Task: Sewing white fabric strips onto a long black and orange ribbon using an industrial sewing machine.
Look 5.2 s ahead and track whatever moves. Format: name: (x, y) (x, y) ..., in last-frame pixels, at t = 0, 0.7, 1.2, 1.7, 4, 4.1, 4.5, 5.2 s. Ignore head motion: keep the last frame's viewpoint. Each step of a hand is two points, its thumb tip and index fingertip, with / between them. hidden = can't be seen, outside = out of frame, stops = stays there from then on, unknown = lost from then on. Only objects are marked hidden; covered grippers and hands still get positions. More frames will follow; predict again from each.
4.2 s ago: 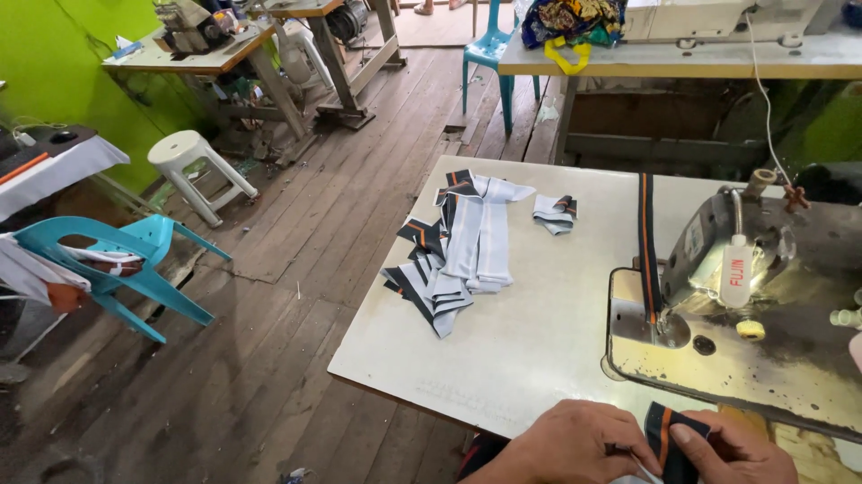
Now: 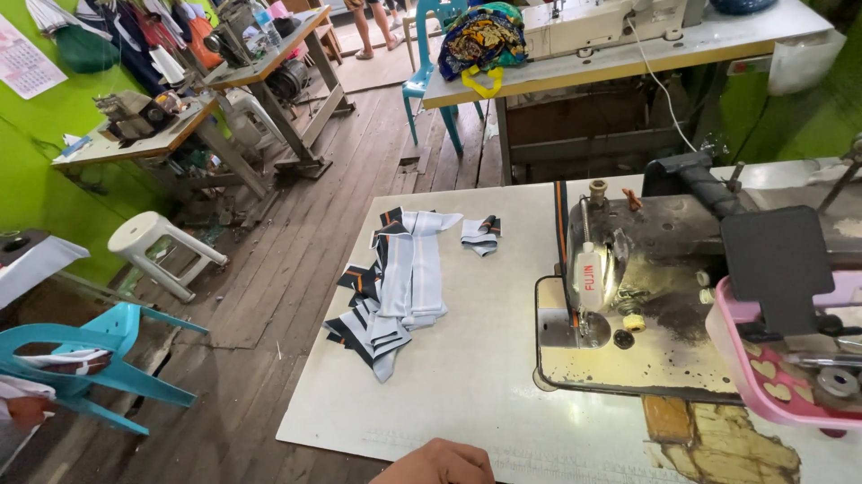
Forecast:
black and orange ribbon with white fabric strip: hidden hidden hidden (603, 474) (581, 445) (582, 455) (578, 474) (587, 474)

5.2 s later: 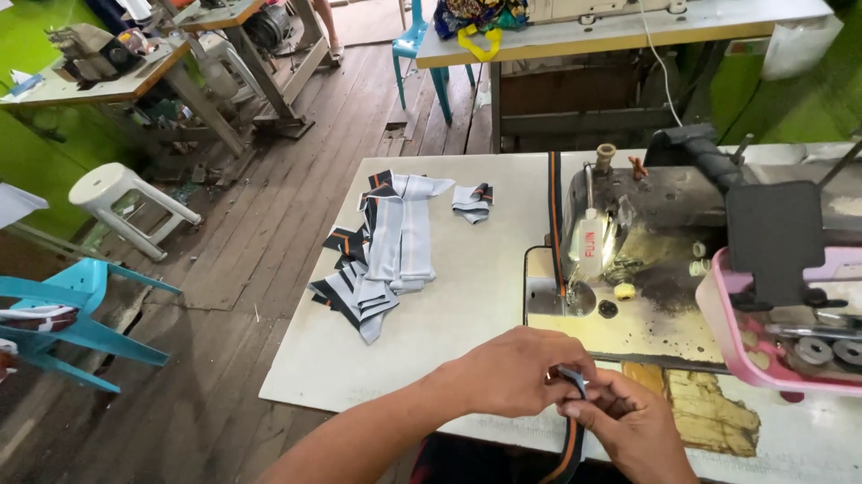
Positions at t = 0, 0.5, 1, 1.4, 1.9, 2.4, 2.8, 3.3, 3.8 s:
black and orange ribbon with white fabric strip: (572, 433) (574, 430) (583, 413) (577, 417) (579, 420) (570, 416) (571, 399) (571, 404) (571, 406)
left hand: (576, 388)/(587, 376) (568, 379)/(600, 373) (564, 376)/(568, 366) (576, 390)/(567, 390) (570, 387)/(564, 394) (568, 380)/(565, 383) (568, 339)/(566, 351) (582, 347)/(571, 356) (577, 349)/(568, 352)
right hand: (570, 401)/(567, 373) (576, 403)/(560, 395) (582, 396)/(570, 398) (574, 400)/(566, 409) (571, 403)/(567, 410) (559, 423)/(548, 397) (567, 413)/(558, 399) (559, 414)/(552, 401) (559, 410)/(550, 413)

